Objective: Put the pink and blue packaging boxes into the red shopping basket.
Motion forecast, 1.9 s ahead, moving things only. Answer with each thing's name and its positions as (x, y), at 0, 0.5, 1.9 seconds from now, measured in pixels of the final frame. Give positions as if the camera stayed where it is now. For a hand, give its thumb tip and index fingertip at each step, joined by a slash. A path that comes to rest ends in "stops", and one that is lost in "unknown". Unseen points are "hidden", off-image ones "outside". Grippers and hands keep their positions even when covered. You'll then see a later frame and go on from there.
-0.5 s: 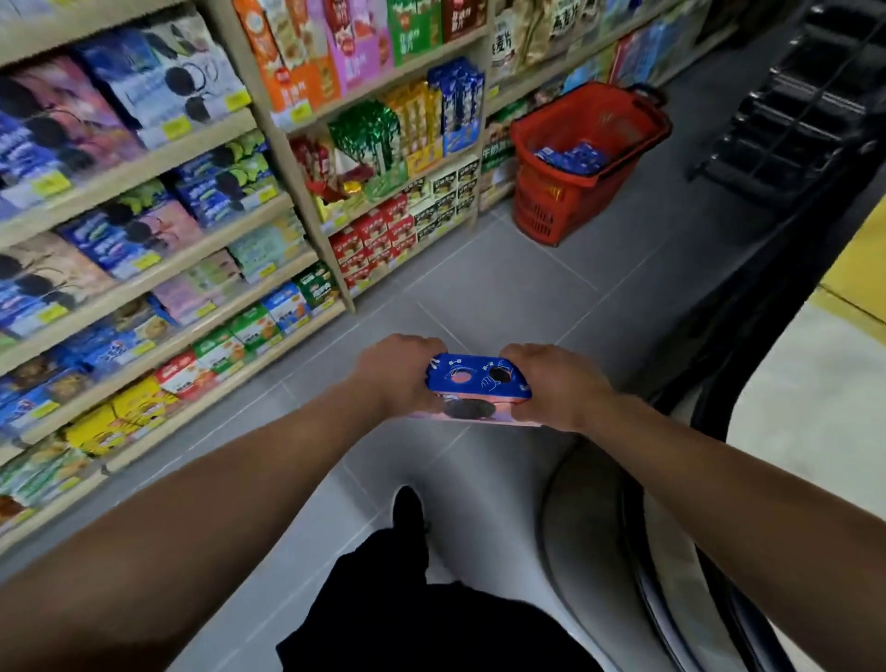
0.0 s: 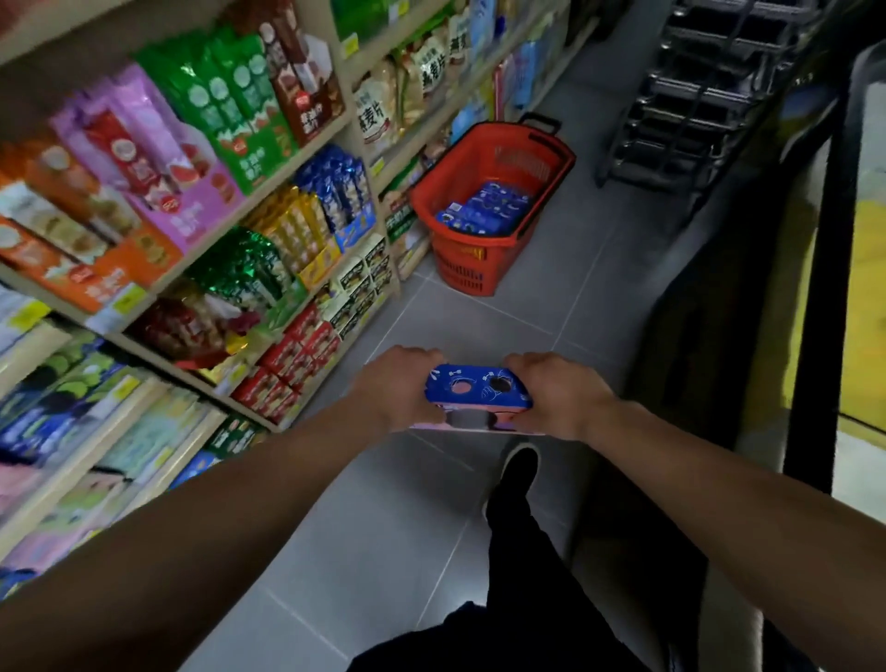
pink and blue cookie boxes: (476, 396) (526, 206) (483, 205)
left hand: (444, 414)/(443, 378) (501, 218)/(497, 197) (465, 206)/(472, 198)
right hand: (502, 425)/(504, 383) (543, 220)/(544, 196) (490, 208)/(496, 203)

